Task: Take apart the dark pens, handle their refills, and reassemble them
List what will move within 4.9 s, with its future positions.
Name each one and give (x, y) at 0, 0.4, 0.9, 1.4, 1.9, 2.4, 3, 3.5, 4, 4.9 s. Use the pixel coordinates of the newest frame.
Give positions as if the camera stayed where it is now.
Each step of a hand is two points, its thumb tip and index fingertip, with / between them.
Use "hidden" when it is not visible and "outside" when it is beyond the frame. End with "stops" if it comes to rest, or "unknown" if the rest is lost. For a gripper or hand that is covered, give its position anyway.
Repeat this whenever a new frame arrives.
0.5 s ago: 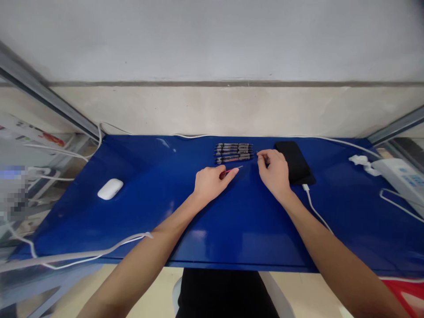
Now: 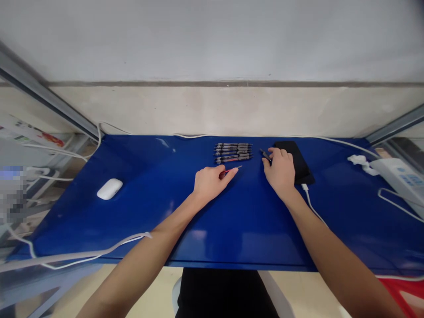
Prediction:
dark pen with red ink: (225, 172) (225, 172) (225, 173) (225, 172) (231, 173) (232, 174) stops
dark pen grip section: (266, 156) (259, 155) (249, 162) (245, 165) (244, 169) (246, 171) (245, 174) hidden hidden (243, 174)
left hand: (236, 169)/(221, 181) (236, 169)/(220, 181) (236, 170)/(221, 181) (235, 170)/(222, 181) (238, 176)/(234, 171) (240, 177)/(234, 175) (241, 179)/(237, 177) (239, 176)/(235, 178) (238, 174)/(232, 178) (240, 178)/(236, 176)
right hand: (266, 159)/(266, 154) (253, 156)/(253, 152) (251, 156)/(258, 162) (244, 159)/(252, 163) (235, 169)/(240, 176) (237, 167)/(243, 175) (240, 164)/(251, 183) (241, 164)/(248, 181) (238, 167)/(243, 175) (239, 165)/(246, 181)

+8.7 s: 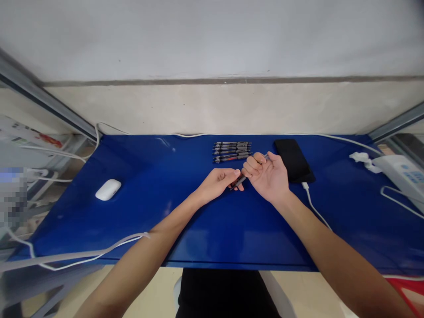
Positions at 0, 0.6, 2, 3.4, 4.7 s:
left hand: (242, 170)/(244, 187) (242, 169)/(244, 188) (232, 167)/(246, 181) (233, 168)/(246, 183) (240, 171)/(238, 178)
right hand: (266, 150)/(269, 163) (266, 150)/(268, 164) (265, 151)/(268, 165) (265, 151)/(266, 167) (262, 148)/(254, 161)

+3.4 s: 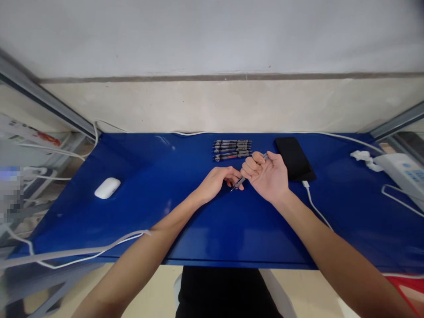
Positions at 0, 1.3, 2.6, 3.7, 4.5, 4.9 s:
dark pen with red ink: (249, 172) (246, 168) (202, 153) hidden (197, 162) (197, 162)
dark pen grip section: (238, 184) (234, 174) (202, 148) hidden (198, 155) (198, 155)
dark pen with red ink: (232, 156) (232, 156) (232, 156) (231, 161) (232, 166) (233, 167)
left hand: (233, 166)/(246, 181) (240, 170)/(238, 176) (207, 154)/(203, 140) (207, 157)/(202, 143) (230, 170)/(233, 161) (231, 170)/(229, 169)
right hand: (266, 149)/(266, 165) (263, 146)/(254, 159) (237, 164)/(243, 177) (244, 164)/(239, 162) (236, 170)/(233, 171) (236, 169)/(232, 168)

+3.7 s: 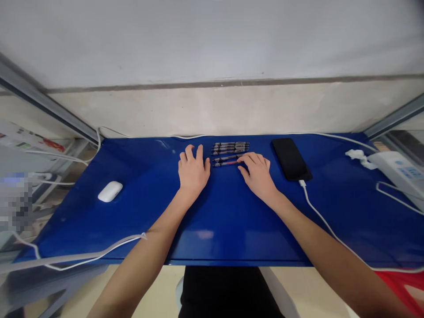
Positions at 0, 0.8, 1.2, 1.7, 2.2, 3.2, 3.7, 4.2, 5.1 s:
dark pen with red ink: (229, 163) (231, 167) (231, 168) (230, 170) (230, 171) (231, 170) (231, 170) (229, 167) (230, 172)
dark pen grip section: (241, 161) hidden hidden hidden hidden hidden (238, 168) (241, 163) (240, 169)
left hand: (207, 159)/(202, 146) (229, 171)/(231, 163) (230, 171)/(228, 171) (231, 173)/(223, 173) (231, 173)/(222, 173) (234, 172)/(225, 177) (233, 173)/(224, 175) (232, 171)/(223, 173) (235, 174)/(226, 177)
right hand: (242, 166)/(237, 163) (235, 172)/(232, 172) (234, 171)/(231, 169) (235, 172)/(231, 170) (235, 172)/(231, 171) (240, 170)/(233, 168) (238, 164)/(239, 171) (236, 166)/(235, 164) (238, 163)/(235, 160)

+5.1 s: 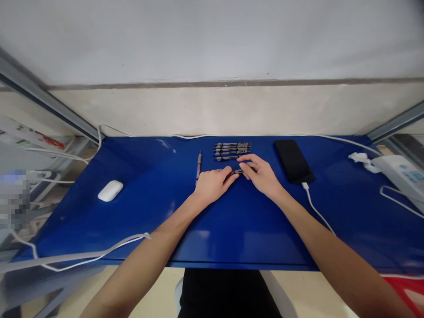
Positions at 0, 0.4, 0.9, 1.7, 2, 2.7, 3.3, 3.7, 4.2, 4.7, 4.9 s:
dark pen grip section: (242, 170) (242, 170) (241, 168) (248, 165) (245, 169) (249, 170) (249, 170) (251, 169) stops
left hand: (237, 175)/(228, 177) (236, 176)/(228, 178) (236, 174)/(232, 173) (232, 172)/(234, 169) (238, 175)/(228, 179) (242, 175)/(222, 186) (240, 174)/(222, 186) (240, 172)/(222, 186) (239, 172)/(223, 185) stops
right hand: (241, 164)/(238, 161) (240, 165)/(237, 167) (240, 164)/(235, 167) (242, 164)/(238, 163) (243, 167)/(238, 165) (251, 164)/(243, 166) (251, 163)/(245, 166) (252, 162)/(247, 165) (242, 165)/(238, 166) (247, 165)/(248, 164) (246, 163)/(247, 163)

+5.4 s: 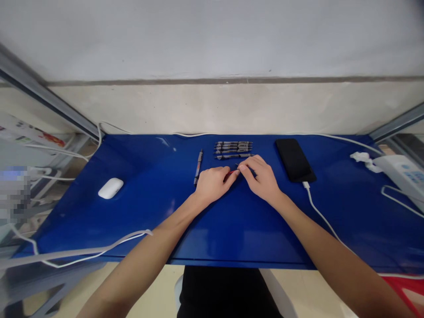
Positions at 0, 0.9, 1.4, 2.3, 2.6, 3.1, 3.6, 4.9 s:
red pen refill: (231, 172) (233, 170) (236, 166) (240, 166) (240, 165) (240, 163) (241, 162) (237, 162)
left hand: (237, 172)/(227, 181) (227, 174)/(232, 171) (234, 170)/(231, 170) (233, 171)/(236, 170) (228, 172)/(235, 167) (232, 167)/(233, 163) (233, 166)/(226, 171) (225, 160)/(220, 175)
right hand: (241, 166)/(239, 174) (240, 164)/(243, 173) (246, 157)/(248, 170) (250, 153)/(251, 167) (250, 153)/(252, 167) (252, 151)/(252, 165) (254, 150)/(254, 164) (250, 153)/(250, 166)

